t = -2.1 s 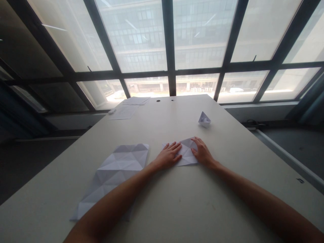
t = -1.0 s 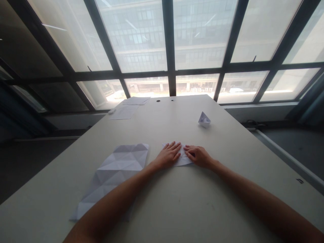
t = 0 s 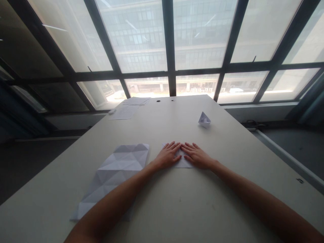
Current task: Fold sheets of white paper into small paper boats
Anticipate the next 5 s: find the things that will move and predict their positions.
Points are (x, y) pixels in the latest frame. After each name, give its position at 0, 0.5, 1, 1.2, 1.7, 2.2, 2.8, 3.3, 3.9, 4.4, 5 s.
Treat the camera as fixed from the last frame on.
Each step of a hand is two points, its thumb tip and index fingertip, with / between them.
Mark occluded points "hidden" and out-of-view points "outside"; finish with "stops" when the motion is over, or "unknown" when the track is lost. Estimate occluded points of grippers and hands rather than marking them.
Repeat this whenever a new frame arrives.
right hand: (184, 156)/(180, 146) (188, 152)/(185, 145) (190, 150)/(186, 145) (187, 155)/(184, 145) (194, 151)/(185, 144) (188, 157)/(180, 152) (186, 156)/(180, 154) (187, 156)/(179, 148) (187, 156)/(180, 151) (189, 153)/(182, 150) (189, 153)/(182, 149)

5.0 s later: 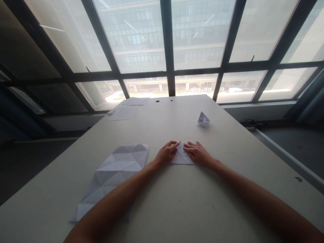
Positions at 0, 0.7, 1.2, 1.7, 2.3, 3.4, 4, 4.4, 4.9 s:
left hand: (176, 150)/(181, 142) (181, 158)/(186, 149) (179, 154)/(183, 153) (179, 155)/(183, 148) (181, 158)/(181, 144) (182, 157)/(182, 145) (178, 152)/(176, 143) (176, 151)/(178, 144) (179, 155)/(183, 149)

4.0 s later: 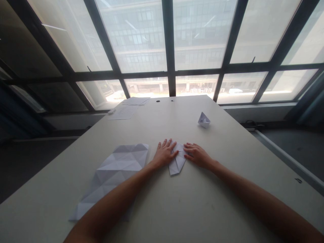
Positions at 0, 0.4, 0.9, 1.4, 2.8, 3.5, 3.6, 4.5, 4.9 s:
partly folded white paper: (178, 159) (178, 159) (179, 150) (182, 148) stops
left hand: (178, 152)/(176, 143) (176, 151)/(178, 145) (179, 155)/(183, 149) (182, 158)/(184, 147) (177, 152)/(178, 144) stops
right hand: (185, 156)/(182, 150) (185, 156)/(181, 153) (187, 154)/(183, 151) (189, 153)/(185, 151) (184, 161)/(179, 160) (186, 156)/(181, 149) (186, 156)/(181, 149) (187, 154)/(183, 150) (186, 156)/(182, 152)

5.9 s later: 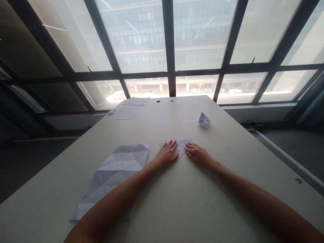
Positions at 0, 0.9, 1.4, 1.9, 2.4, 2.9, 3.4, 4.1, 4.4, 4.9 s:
right hand: (188, 154)/(183, 150) (185, 164)/(177, 157) (185, 157)/(179, 153) (186, 154)/(182, 151) (184, 164)/(176, 157) (185, 156)/(181, 153) (186, 155)/(183, 153) (183, 163)/(176, 160) (185, 156)/(181, 153) (189, 151)/(187, 150)

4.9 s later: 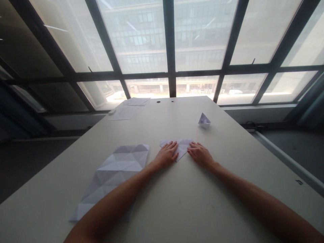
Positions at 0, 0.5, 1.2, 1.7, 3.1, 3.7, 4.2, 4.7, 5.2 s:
left hand: (178, 154)/(179, 144) (180, 156)/(183, 150) (180, 157)/(178, 141) (181, 157)/(180, 143) (183, 162)/(183, 148) (183, 159)/(180, 145) stops
right hand: (189, 151)/(187, 150) (189, 152)/(187, 148) (190, 153)/(186, 142) (191, 151)/(186, 143) (184, 157)/(183, 147) (184, 156)/(186, 144) (184, 157)/(185, 145) stops

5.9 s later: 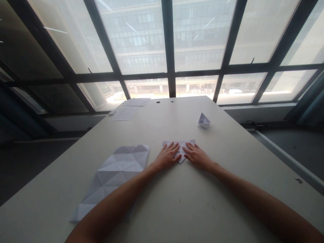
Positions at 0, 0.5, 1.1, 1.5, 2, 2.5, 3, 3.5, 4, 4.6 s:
partly folded white paper: (181, 151) (181, 153) (182, 155) (182, 155) (182, 155) (182, 142) (183, 146) (182, 145) stops
left hand: (181, 156)/(181, 146) (178, 150)/(179, 151) (178, 153)/(179, 145) (178, 154)/(179, 145) (178, 152)/(177, 149) (173, 144)/(177, 143) (174, 152)/(182, 148) (182, 160)/(184, 147) (182, 158)/(183, 146) (181, 157)/(180, 145)
right hand: (184, 155)/(182, 147) (187, 150)/(186, 152) (187, 154)/(185, 147) (187, 154)/(186, 147) (188, 151)/(187, 149) (194, 144)/(188, 143) (195, 152)/(185, 148) (185, 158)/(182, 146) (184, 157)/(182, 146) (185, 155)/(185, 144)

